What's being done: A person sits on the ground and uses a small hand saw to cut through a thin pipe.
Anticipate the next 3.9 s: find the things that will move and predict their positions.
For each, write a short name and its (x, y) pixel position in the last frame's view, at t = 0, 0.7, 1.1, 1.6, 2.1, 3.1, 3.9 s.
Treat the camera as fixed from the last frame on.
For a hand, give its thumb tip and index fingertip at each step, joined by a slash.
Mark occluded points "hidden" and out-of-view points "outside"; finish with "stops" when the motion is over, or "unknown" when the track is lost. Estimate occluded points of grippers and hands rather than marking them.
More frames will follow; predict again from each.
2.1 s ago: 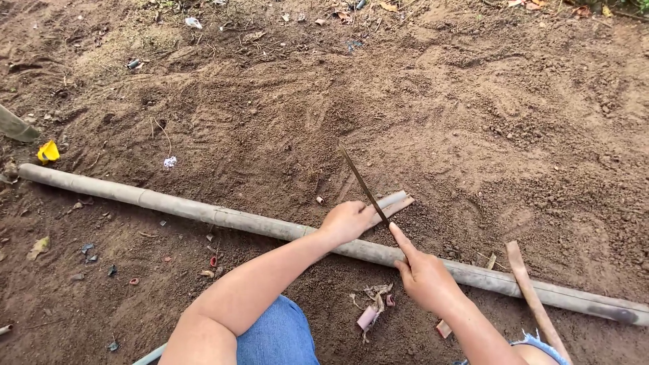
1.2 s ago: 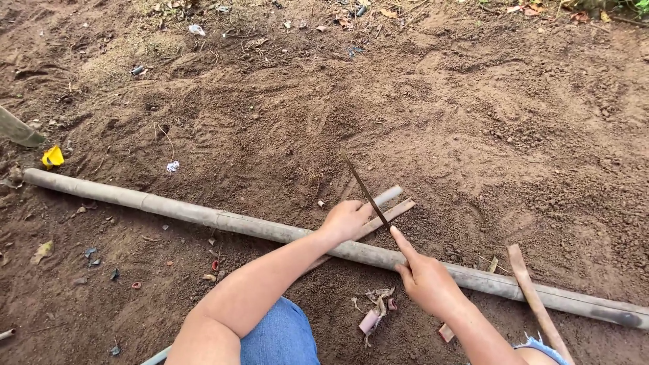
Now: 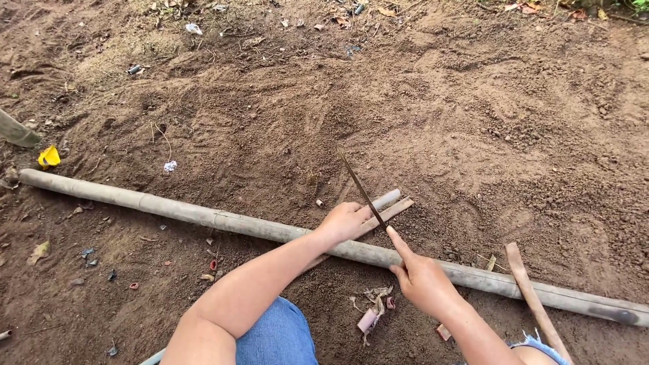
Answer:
left hand: (377, 216)/(368, 223) (373, 212)/(367, 222) (374, 212)/(368, 222) (373, 212)/(369, 223) (377, 215)/(369, 231) (367, 211)/(365, 223) (359, 205)/(363, 217)

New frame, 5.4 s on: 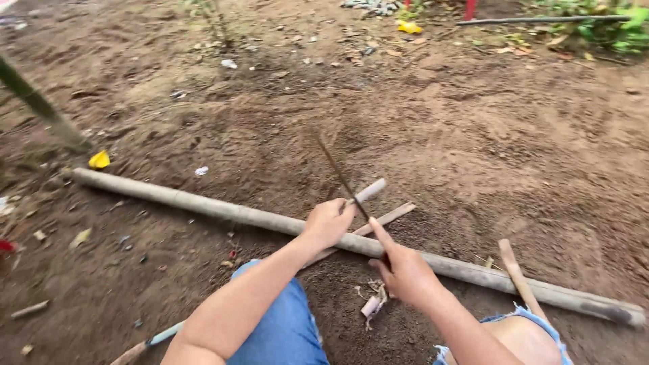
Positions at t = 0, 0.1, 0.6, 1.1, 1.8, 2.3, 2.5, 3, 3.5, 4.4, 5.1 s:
thin dark hand saw blade: (348, 188) (347, 185) (367, 201) (403, 226) (410, 232) (379, 223) (369, 236) (351, 242) (347, 246) (332, 242) (330, 241)
short grey pipe: (359, 198) (359, 198) (380, 214) (409, 240) (417, 239) (390, 229) (374, 219) (348, 222) (344, 226) (331, 228) (326, 222)
left hand: (349, 205)/(348, 213) (351, 207)/(349, 215) (371, 227)/(365, 219) (401, 246)/(395, 241) (402, 242)/(391, 241) (373, 234)/(368, 232) (357, 231)/(349, 230) (337, 229)/(334, 233) (334, 232)/(330, 238) (320, 233)/(317, 235) (315, 229)/(312, 234)
right hand: (377, 266)/(374, 220) (379, 266)/(376, 221) (394, 280)/(393, 233) (409, 303)/(417, 258) (407, 305)/(422, 260) (385, 299)/(392, 255) (379, 298)/(380, 254) (375, 314)/(375, 273) (373, 314)/(370, 275) (364, 303)/(355, 271) (355, 305)/(350, 268)

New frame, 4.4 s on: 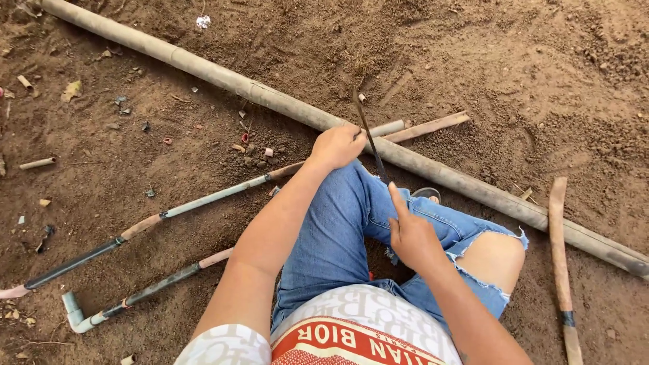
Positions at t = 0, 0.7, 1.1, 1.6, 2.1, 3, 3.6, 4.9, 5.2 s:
short grey pipe: (377, 132) (372, 123) (373, 132) (383, 142) (382, 145) (374, 135) (384, 143) (385, 139) (382, 146)
left hand: (364, 137)/(358, 136) (357, 129)/(352, 133) (359, 139)/(354, 145) (369, 143)/(361, 147) (372, 148)/(363, 148) (362, 138)/(359, 145) (367, 144)/(363, 151) (368, 143)/(363, 144) (367, 149)/(362, 151)

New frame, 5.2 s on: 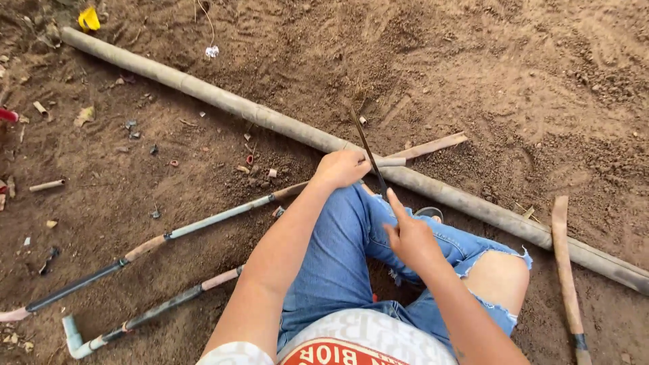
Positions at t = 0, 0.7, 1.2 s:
thin dark hand saw blade: (373, 160) (388, 171) (384, 182)
left hand: (366, 164)/(361, 167) (365, 156)/(366, 155) (365, 157)/(365, 164)
right hand: (390, 227)/(393, 191) (399, 239)/(408, 203) (392, 243)/(403, 206)

